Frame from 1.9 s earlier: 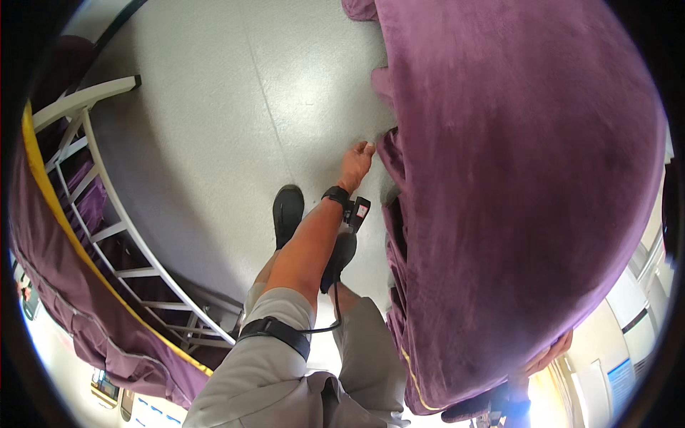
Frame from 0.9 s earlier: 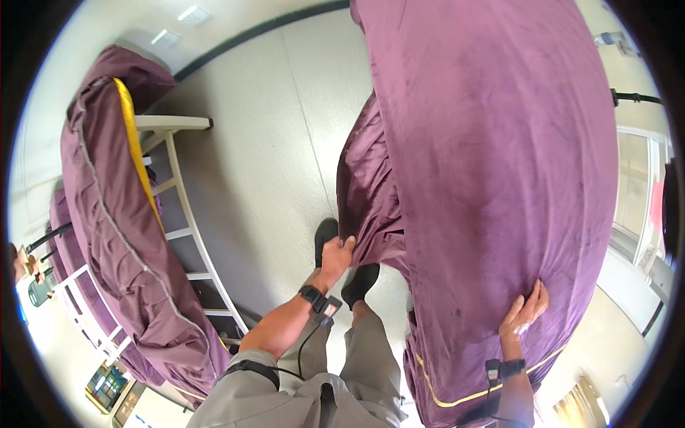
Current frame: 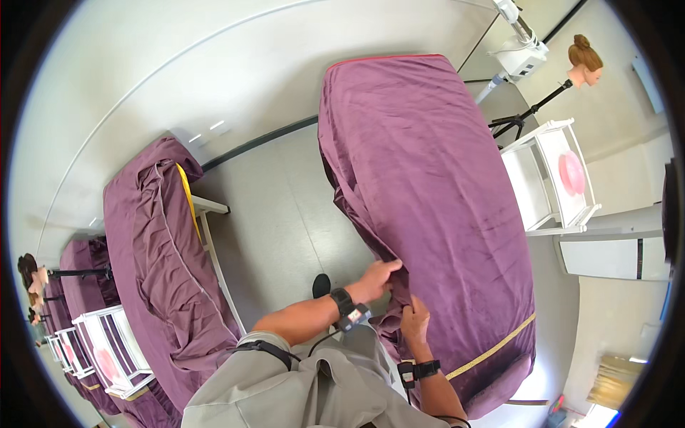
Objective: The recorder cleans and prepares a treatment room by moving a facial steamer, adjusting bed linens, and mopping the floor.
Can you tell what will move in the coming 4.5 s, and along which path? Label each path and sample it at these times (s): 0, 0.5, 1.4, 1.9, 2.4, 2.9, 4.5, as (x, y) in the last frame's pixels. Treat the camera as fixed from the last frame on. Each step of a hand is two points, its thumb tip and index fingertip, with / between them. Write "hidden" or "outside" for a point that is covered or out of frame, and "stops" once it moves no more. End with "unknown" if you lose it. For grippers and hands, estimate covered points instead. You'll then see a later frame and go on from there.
purple bed cover with gold trim: (433, 219) (435, 199) (404, 148) (410, 161) (402, 168) (391, 121) (526, 348)
left hand: (399, 261)/(404, 263) (346, 215)/(357, 220) (347, 196)/(356, 202) (359, 209)/(365, 213) (357, 228)/(361, 228) (267, 175)/(268, 179) (435, 307)/(437, 306)
right hand: (408, 307)/(405, 299) (415, 325)/(410, 317) (434, 351)/(432, 339) (443, 356)/(441, 349) (451, 352)/(447, 346) (438, 306)/(437, 305) (433, 325)/(434, 320)

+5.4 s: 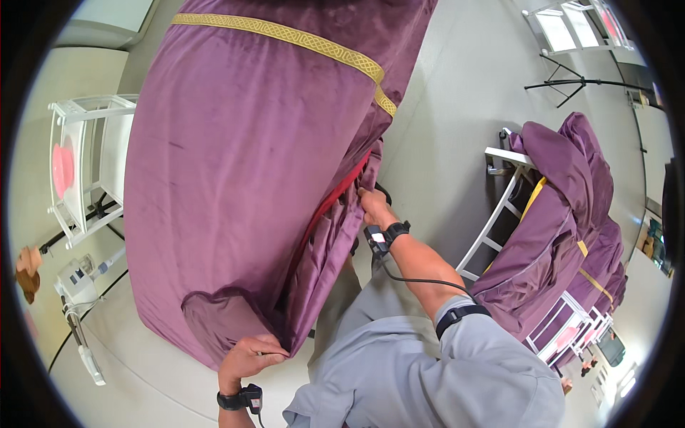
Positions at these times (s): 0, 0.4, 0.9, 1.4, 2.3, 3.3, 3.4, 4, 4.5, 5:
purple bed cover with gold trim: (257, 177) (263, 175) (255, 181) (258, 175) (247, 151) (256, 129) (259, 128) (295, 102) (287, 83) (276, 82)
left hand: (285, 360)/(286, 355) (288, 369)/(292, 365) (305, 373)/(308, 369) (294, 378)/(297, 372) (166, 302)/(171, 302) (171, 273)/(177, 281) (172, 271)/(177, 278) (209, 246)/(188, 234) (350, 172)/(339, 145) (386, 191)/(395, 169)
right hand: (357, 188)/(352, 191) (375, 184)/(382, 179) (343, 175)/(352, 189) (354, 169)/(351, 176) (292, 153)/(298, 158) (357, 152)/(346, 150) (370, 155)/(364, 153) (338, 131)/(335, 114) (350, 126)/(347, 142) (409, 97)/(395, 116)

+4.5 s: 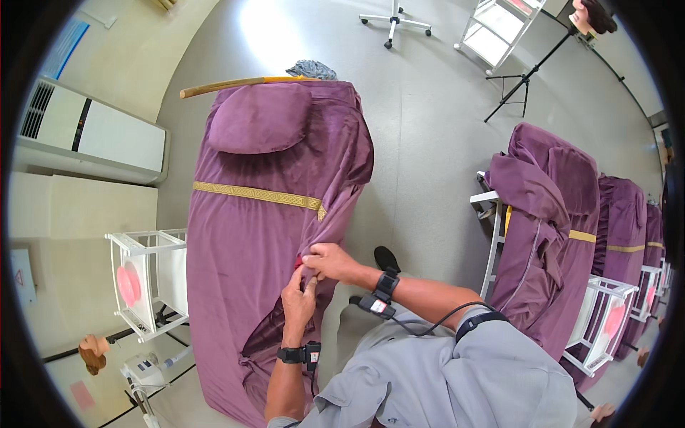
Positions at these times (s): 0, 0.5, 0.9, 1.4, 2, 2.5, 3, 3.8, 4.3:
purple bed cover with gold trim: (273, 235) (270, 232) (278, 220) (286, 199) (271, 219) (269, 236) (267, 245) stops
left hand: (314, 279)/(305, 266) (335, 284)/(337, 271) (331, 296)/(334, 284) (330, 261)/(331, 253) (262, 260)/(260, 265) (280, 260)/(272, 265) (351, 285)/(347, 284) (379, 306)/(381, 307) (436, 243)/(435, 243)
right hand: (307, 255)/(311, 262) (356, 208)/(354, 224) (352, 213)/(353, 221) (408, 150)/(403, 148) (301, 151)/(304, 148) (422, 175)/(427, 179) (408, 152)/(412, 158) (259, 108)/(251, 87) (204, 105)/(196, 88)

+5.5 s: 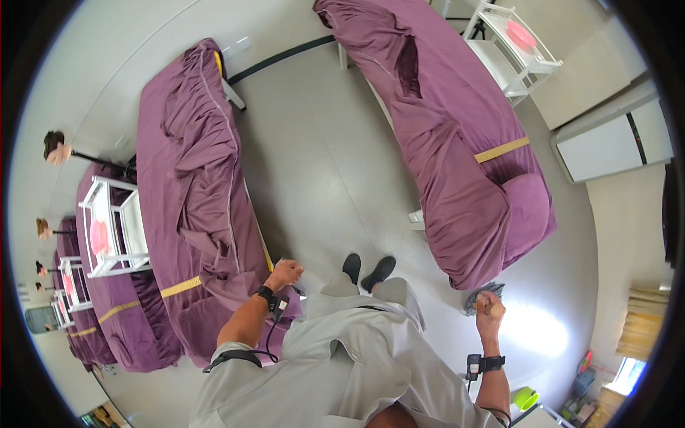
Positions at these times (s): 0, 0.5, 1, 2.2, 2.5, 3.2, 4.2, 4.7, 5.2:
gray string mop with yellow wooden handle: (485, 300) (452, 275) (424, 263) (363, 225) (352, 212) (321, 119) (251, 83) (282, 85) (323, 104)
left hand: (302, 268)/(301, 273) (300, 302)/(300, 307) (328, 281)/(326, 284) (391, 252)/(388, 259) (378, 232)/(375, 239) (333, 118)/(334, 127) (254, 82)/(253, 84) (291, 77)/(292, 82) (331, 98)/(325, 105)
right hand: (480, 298)/(482, 297) (459, 252)/(464, 241) (523, 301)/(527, 282) (445, 324)/(439, 321) (421, 315)/(423, 309) (370, 143)/(373, 139) (287, 60)/(286, 60) (319, 69)/(324, 73) (333, 122)/(345, 133)

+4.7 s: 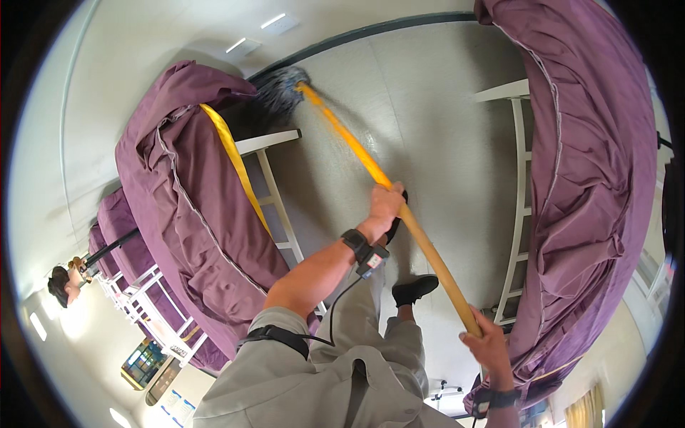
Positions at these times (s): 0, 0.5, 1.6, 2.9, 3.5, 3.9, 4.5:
gray string mop with yellow wooden handle: (375, 169) (446, 250) (485, 157) (459, 327) (473, 275) (466, 311) (434, 379)
left hand: (399, 184)/(399, 196) (459, 279)/(447, 292) (493, 174)/(480, 163) (448, 352)/(442, 343) (474, 271)/(467, 267) (464, 315)/(456, 308) (424, 394)/(416, 394)
right hand: (462, 338)/(469, 310) (436, 416)/(444, 400) (424, 341)/(425, 320) outside (408, 365)/(409, 350) (408, 396)/(411, 385) outside

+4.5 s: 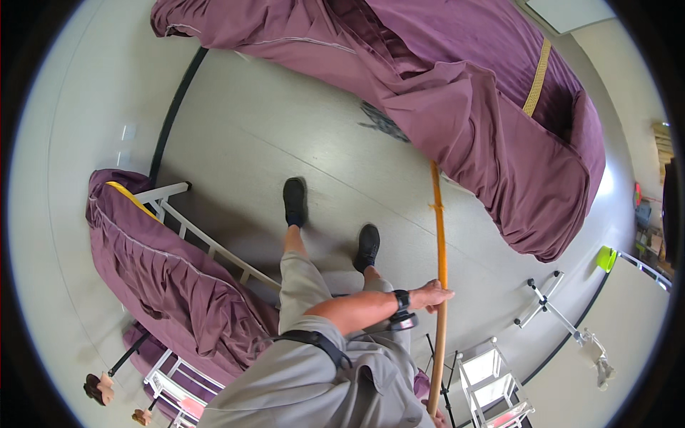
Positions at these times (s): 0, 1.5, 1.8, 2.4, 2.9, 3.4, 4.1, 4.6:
gray string mop with yellow wooden handle: (442, 262) (390, 224) (452, 253) (403, 204) (223, 174) (277, 203) (442, 246) (315, 224)
left hand: (453, 291)/(442, 300) (415, 237)/(416, 244) (478, 285)/(475, 291) (438, 225)/(435, 235) (250, 169)/(256, 177) (312, 200)/(318, 213) (477, 261)/(476, 268) (339, 224)/(341, 227)
right hand: (422, 419)/(425, 409) (484, 361)/(486, 340) (506, 399)/(512, 385) (506, 361)/(507, 345) (300, 246)/(300, 227) (397, 292)/(390, 270) (549, 362)/(551, 346) (467, 297)/(459, 279)

